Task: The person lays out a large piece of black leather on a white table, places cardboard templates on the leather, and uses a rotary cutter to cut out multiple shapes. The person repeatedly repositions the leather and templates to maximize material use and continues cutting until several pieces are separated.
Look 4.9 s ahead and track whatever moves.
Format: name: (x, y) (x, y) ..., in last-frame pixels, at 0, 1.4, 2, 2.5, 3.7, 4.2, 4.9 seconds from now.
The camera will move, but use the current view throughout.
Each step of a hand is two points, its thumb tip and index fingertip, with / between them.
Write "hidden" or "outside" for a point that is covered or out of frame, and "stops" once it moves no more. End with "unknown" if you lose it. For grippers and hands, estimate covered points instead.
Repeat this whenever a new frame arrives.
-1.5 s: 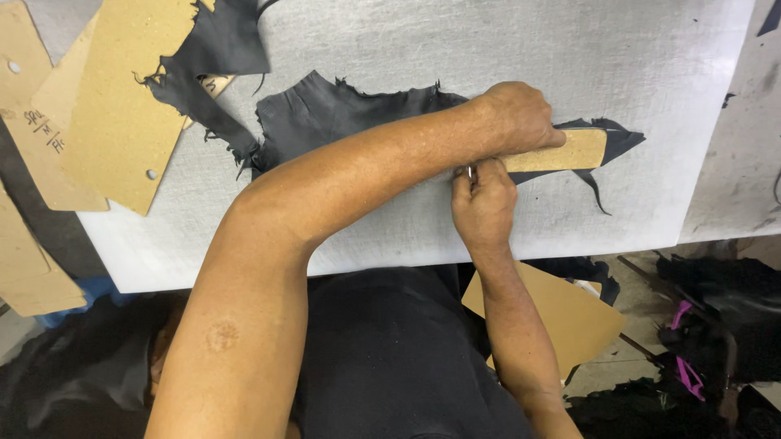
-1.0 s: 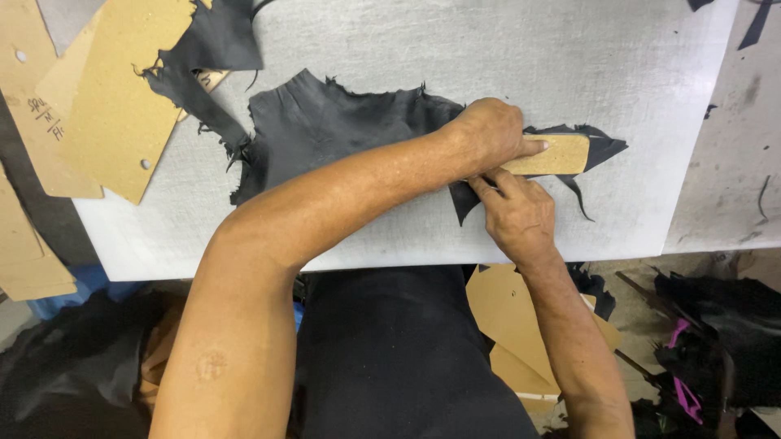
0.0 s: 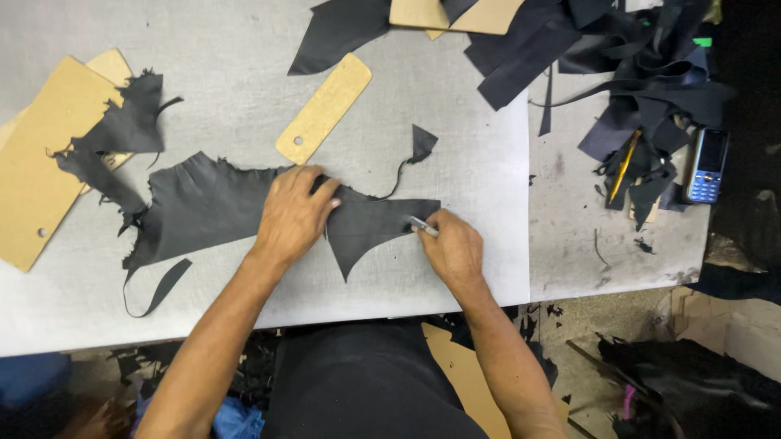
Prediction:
large black leather piece: (226, 207) (260, 203) (252, 203) (223, 202) (273, 195) stops
silver cutting knife: (423, 226) (441, 195) (458, 148) stops
wide cardboard template with red writing: hidden hidden hidden hidden hidden outside (239, 220)
left hand: (335, 203)/(334, 178) (211, 252)/(193, 219) (315, 265)/(317, 214) (266, 252)/(265, 203) outside outside (170, 209)/(181, 193)
right hand: (417, 232)/(432, 225) (389, 207)/(414, 203) (310, 173)/(329, 169) (319, 149)/(327, 139) (330, 230)/(342, 234) (336, 239)/(349, 246) (354, 264)/(361, 273)

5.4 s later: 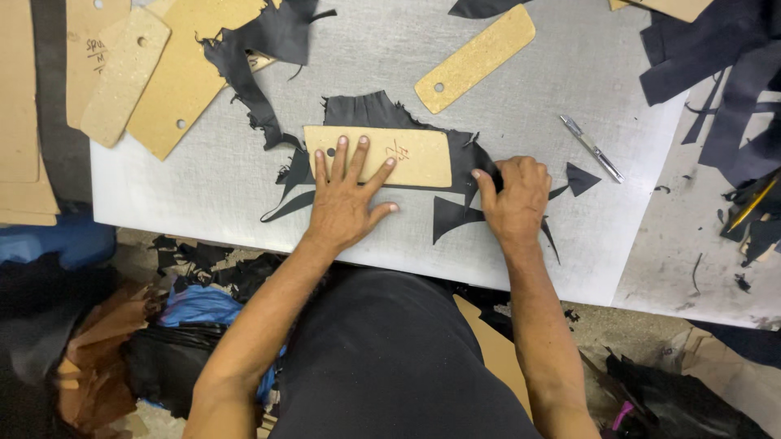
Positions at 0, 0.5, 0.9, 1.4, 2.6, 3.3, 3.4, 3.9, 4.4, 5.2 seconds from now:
large black leather piece: (384, 119) (362, 108) (362, 108) (362, 108) (362, 108) (362, 108) (362, 108) (362, 108) (362, 108) (375, 163)
silver cutting knife: (591, 148) (569, 134) (572, 113) (346, 122) (473, 145) (377, 204) (353, 184) (368, 217) (393, 194) (601, 213)
wide cardboard template with red writing: (378, 156) (381, 153) (372, 152) (386, 147) (393, 156) (410, 174) (412, 171) (416, 165) (401, 160) (366, 194)
small triangular leather scrap with thin tail: (580, 179) (580, 179) (580, 179) (580, 179) (580, 179) (580, 179) (580, 179) (580, 179) (580, 179) (608, 207)
left hand: (404, 212)/(398, 161) (403, 208)/(397, 158) (405, 211)/(396, 158) (398, 214)/(380, 161) (431, 178)/(457, 141) (400, 157)/(402, 156) (404, 159)/(402, 157) (380, 159)/(412, 156) (348, 152)/(402, 149) (326, 183)/(324, 171)
right hand: (482, 176)/(502, 171) (541, 145)/(553, 130) (574, 132)/(575, 116) (361, 130)/(341, 113) (475, 173)/(478, 150) (363, 213)/(369, 200) (341, 193)/(345, 181) (355, 224)/(353, 213) (430, 209)/(412, 188) (608, 225)/(617, 217)

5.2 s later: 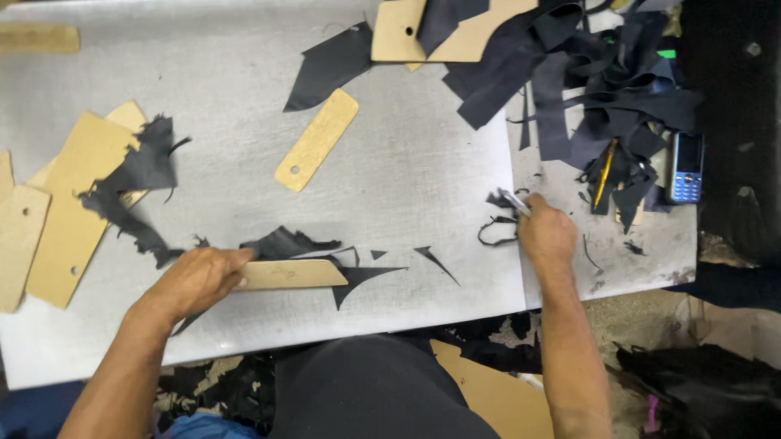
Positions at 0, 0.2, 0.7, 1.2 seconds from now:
large black leather piece: (283, 244) (311, 264) (458, 227) (522, 232)
silver cutting knife: (515, 202) (525, 236) (445, 287) (513, 258)
wide cardboard template with red writing: (287, 273) (291, 241) (380, 132) hidden
small triangular leather scrap with thin tail: (499, 201) (503, 221) (580, 231) (580, 231)
left hand: (244, 279)/(239, 269) (274, 262)/(272, 251) (413, 167)/(401, 148) unknown
right hand: (516, 213)/(521, 204) (521, 240)/(530, 228) (434, 285)/(445, 297) (508, 264)/(525, 256)

